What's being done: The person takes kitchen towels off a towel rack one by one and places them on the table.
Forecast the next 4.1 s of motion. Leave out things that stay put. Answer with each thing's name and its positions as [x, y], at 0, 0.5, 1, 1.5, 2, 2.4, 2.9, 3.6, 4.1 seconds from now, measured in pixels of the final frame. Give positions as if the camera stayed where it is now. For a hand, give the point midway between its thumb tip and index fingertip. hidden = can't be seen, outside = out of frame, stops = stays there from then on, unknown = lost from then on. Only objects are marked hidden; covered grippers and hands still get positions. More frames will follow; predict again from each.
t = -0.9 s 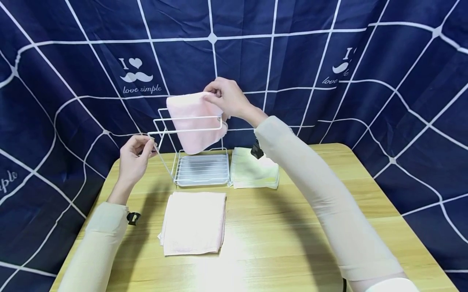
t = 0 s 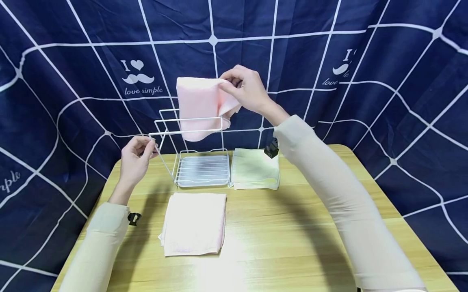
pink kitchen towel: [204, 106] [212, 96] [223, 86] [239, 83] [257, 97] [266, 117] [272, 139] [276, 166] [275, 185]
right hand: [225, 81] [240, 74] [253, 69] [268, 58] [284, 65] [290, 86] [291, 110] [291, 143] [288, 165]

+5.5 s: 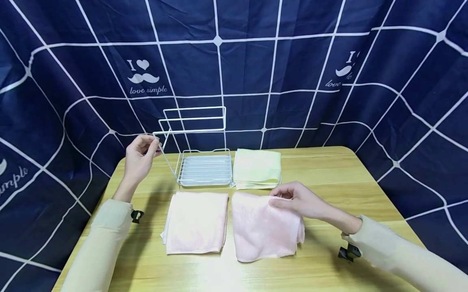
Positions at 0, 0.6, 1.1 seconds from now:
right hand: [277, 204] [274, 196] [273, 195]

